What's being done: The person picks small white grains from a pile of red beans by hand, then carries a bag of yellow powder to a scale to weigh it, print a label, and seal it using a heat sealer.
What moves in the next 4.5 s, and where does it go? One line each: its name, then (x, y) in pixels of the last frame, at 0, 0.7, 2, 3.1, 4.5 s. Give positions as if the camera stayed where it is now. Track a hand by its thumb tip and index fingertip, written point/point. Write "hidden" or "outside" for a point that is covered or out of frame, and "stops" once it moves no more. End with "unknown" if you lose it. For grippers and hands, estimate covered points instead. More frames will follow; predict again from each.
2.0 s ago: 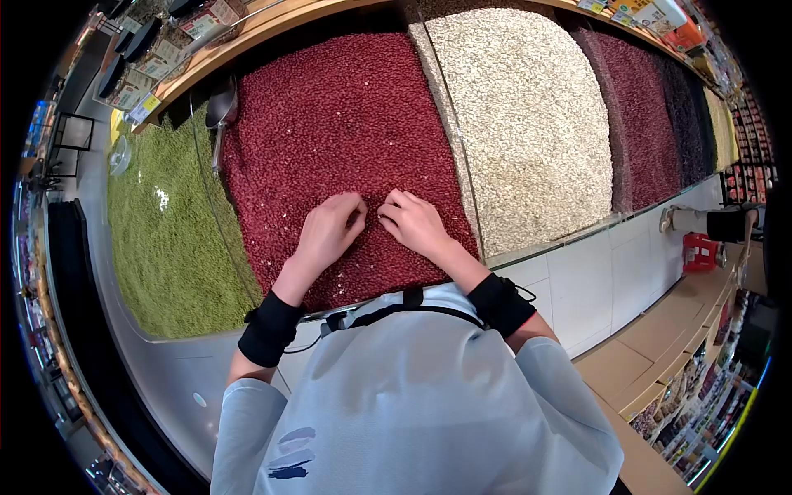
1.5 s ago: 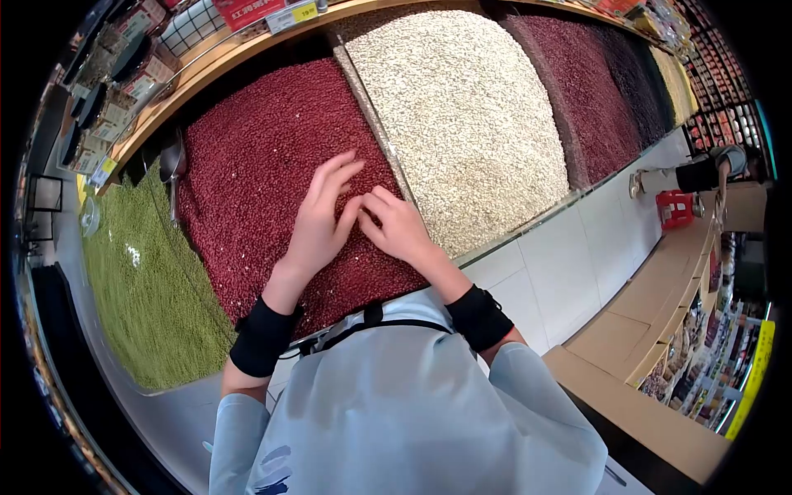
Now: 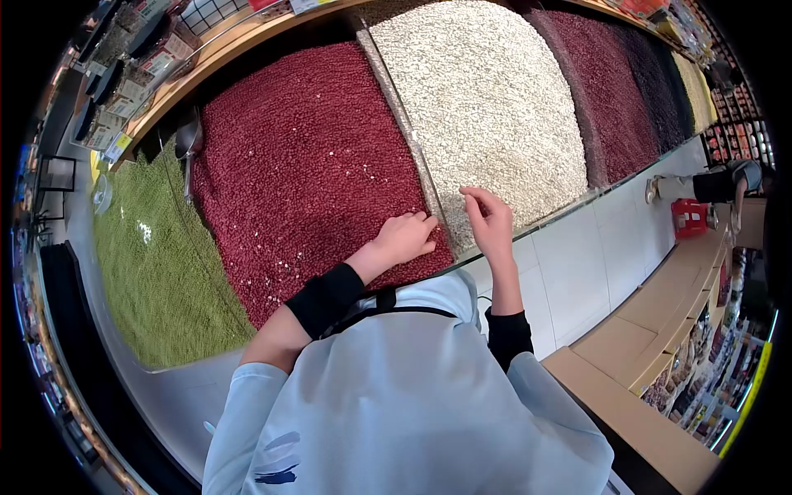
left hand: (432, 243)/(429, 220) (360, 174)/(358, 164) (343, 173)/(340, 167) (408, 211)/(414, 201) (373, 236)/(366, 230)
right hand: (468, 195)/(463, 188) (368, 169)/(370, 160) (367, 173)/(371, 169) (509, 166)/(501, 153) (402, 215)/(400, 211)

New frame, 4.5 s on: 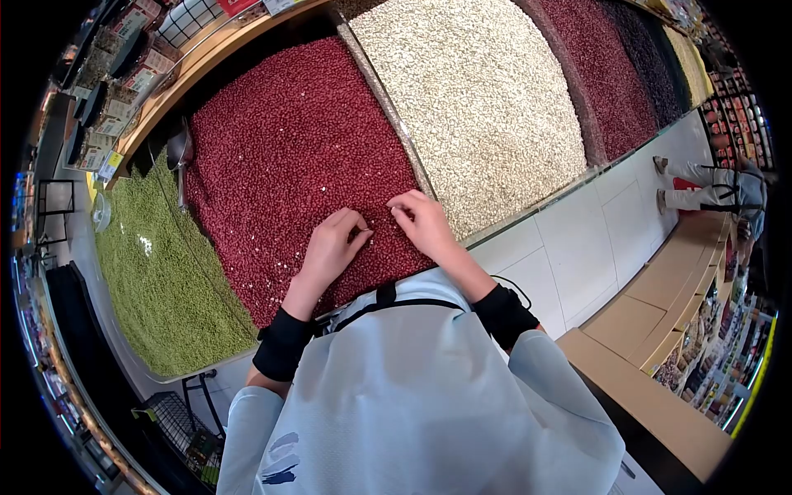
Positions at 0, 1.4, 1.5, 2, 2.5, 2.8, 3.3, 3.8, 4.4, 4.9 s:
small bunch of white grains: (386, 223) (386, 223) (386, 223) (386, 223) (399, 222) (407, 221) hidden hidden hidden (389, 214)
left hand: (367, 230)/(360, 225) (355, 235)/(361, 226) (359, 234)/(365, 226) (364, 227)/(369, 219) (388, 219)/(390, 211) (392, 218)/(388, 215) (344, 230)/(340, 227) (384, 232)/(387, 223) (356, 224)/(354, 217) (356, 235)/(356, 224)
right hand: (396, 207)/(393, 203) (409, 216)/(405, 204) (411, 217)/(410, 209) (421, 207)/(411, 200) (400, 221)/(401, 218) (412, 214)/(408, 216) (390, 239)/(395, 231) (407, 210)/(403, 217) (399, 210)/(402, 212) (392, 213)/(390, 222)

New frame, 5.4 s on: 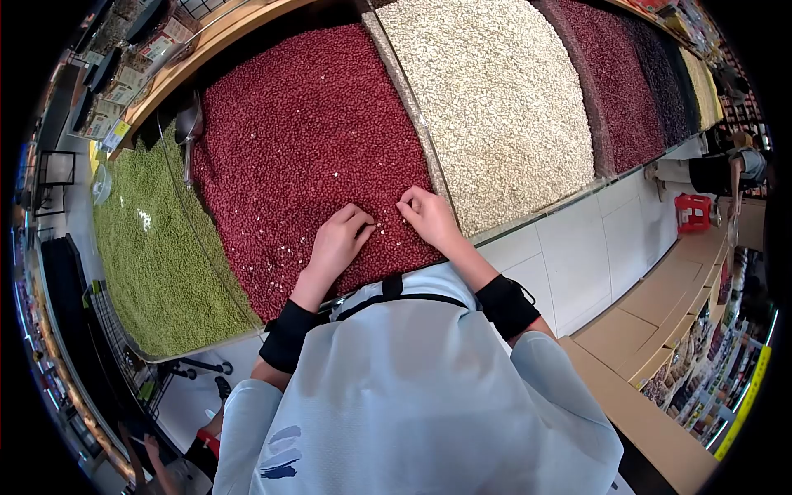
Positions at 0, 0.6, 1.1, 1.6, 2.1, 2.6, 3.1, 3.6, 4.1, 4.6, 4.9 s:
small bunch of white grains: hidden hidden (433, 224) (429, 228) (425, 232) (485, 221) (508, 215) (503, 220) (503, 221) (501, 219) (519, 202)
left hand: (371, 225)/(369, 219) (370, 221)/(370, 216) (379, 234)/(381, 228) (370, 229)/(366, 225) (407, 236)/(412, 225) (412, 213)/(415, 207) (443, 207)/(437, 201) (439, 207)/(433, 202) (445, 212)/(441, 198) (428, 216)/(417, 213) (376, 189)/(377, 183)
right hand: (403, 201)/(406, 202) (403, 246)/(405, 236) (429, 208)/(426, 210) (405, 220)/(408, 216) (426, 211)/(414, 221) (499, 205)/(471, 188) (525, 200)/(501, 179) (519, 205)/(496, 186) (518, 205)/(496, 187) (516, 202)/(493, 185) (536, 188)/(512, 170)

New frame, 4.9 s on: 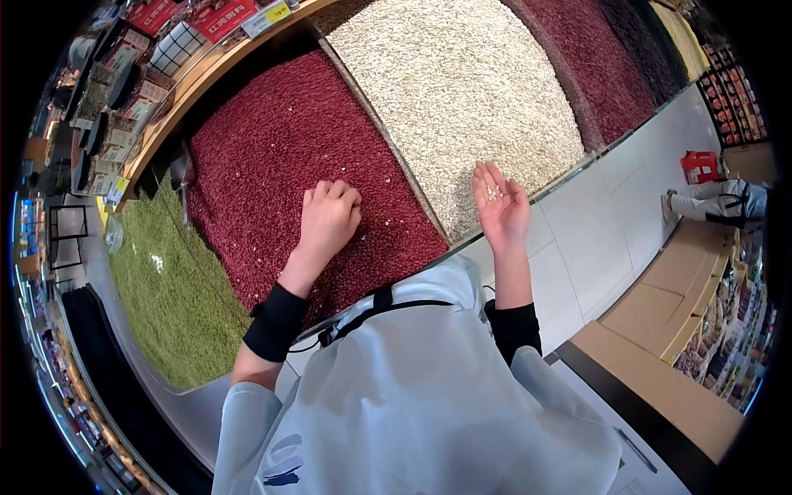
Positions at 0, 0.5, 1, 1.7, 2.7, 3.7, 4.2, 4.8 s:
small bunch of white grains: hidden hidden (354, 239) (354, 239) hidden hidden (382, 220) (397, 250)
left hand: (353, 205)/(352, 200) (384, 183)/(379, 180) (340, 231)/(336, 225) (352, 248)/(347, 240) (350, 242)/(348, 236) (324, 209)/(321, 207) (314, 200)/(311, 191) (393, 243)/(397, 231)
right hand: (512, 175)/(486, 161) (417, 208)/(411, 197) (381, 235)/(371, 220) (365, 234)/(364, 227) (378, 215)/(376, 220) (355, 231)/(358, 226) (375, 203)/(376, 216) (397, 211)/(379, 227)

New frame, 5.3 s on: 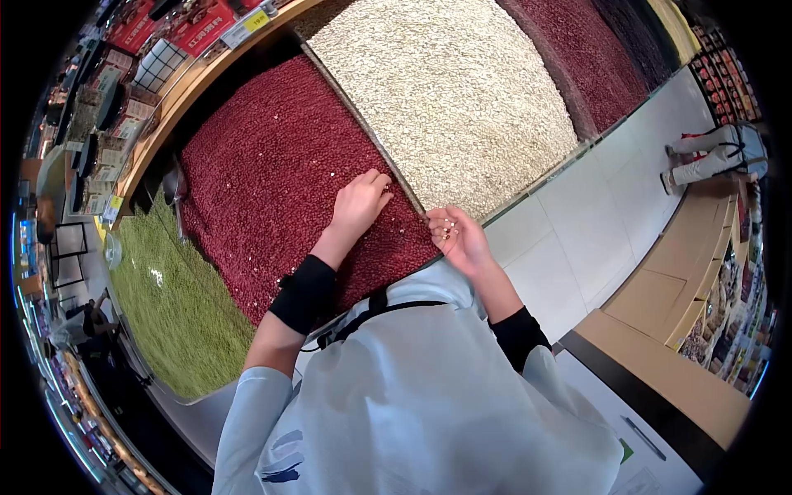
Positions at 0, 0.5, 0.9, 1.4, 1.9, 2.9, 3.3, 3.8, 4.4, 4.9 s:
small bunch of white grains: (448, 229) (434, 242) (462, 234) (420, 232) (422, 209) (425, 158) hidden hidden hidden hidden
left hand: (391, 189)/(389, 178) (406, 219)/(412, 207) (402, 230)/(401, 225) (405, 229)/(407, 222) (379, 230)/(380, 220) (262, 154)/(255, 142) (328, 173)/(326, 166) (321, 107)/(326, 87) (251, 263)/(256, 254) (249, 266)/(238, 259)
right hand: (450, 203)/(427, 211) (438, 212)/(411, 220) (467, 208)/(440, 208) (432, 197)/(396, 196) (398, 191)/(357, 200) (439, 123)/(420, 115) (404, 170)/(407, 145) (358, 208)/(353, 197) (325, 183)/(319, 173) (251, 260)/(246, 257)

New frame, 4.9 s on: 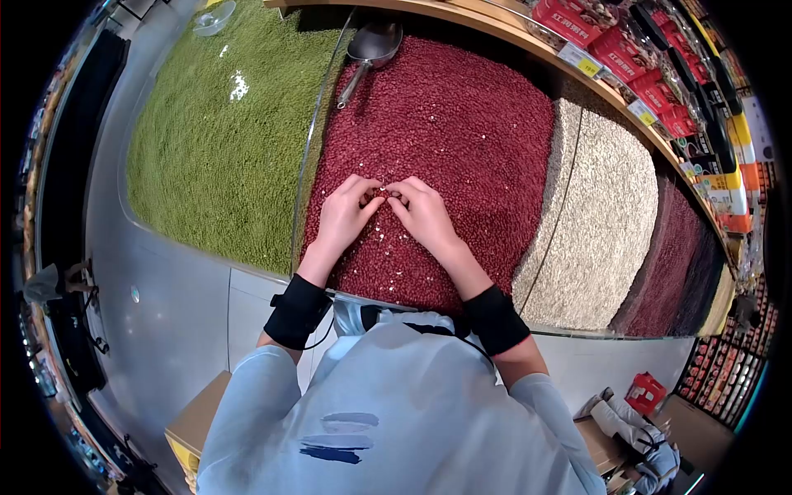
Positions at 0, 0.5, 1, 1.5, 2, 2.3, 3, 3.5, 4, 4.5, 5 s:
small bunch of white grains: (384, 192) (383, 189) (423, 195) (466, 203) (481, 212) hidden hidden hidden hidden hidden (479, 249)
left hand: (379, 196)/(377, 181) (375, 191)/(375, 182) (364, 175)/(365, 159) (387, 163)/(394, 150) (443, 202)/(448, 177) (379, 144)/(373, 131) (406, 175)/(410, 167) (415, 203)/(417, 196) (410, 224)/(406, 216) (406, 217)/(404, 214) (430, 194)/(436, 178)
right hand: (392, 197)/(389, 189) (386, 190)/(388, 182) (426, 171)/(430, 171) (470, 186)/(464, 186) (487, 192)/(477, 191) (481, 200)/(473, 202) (440, 191)/(442, 185) (441, 213)/(446, 207) (428, 228)/(433, 223) (459, 209)/(451, 216) (484, 223)/(471, 236)

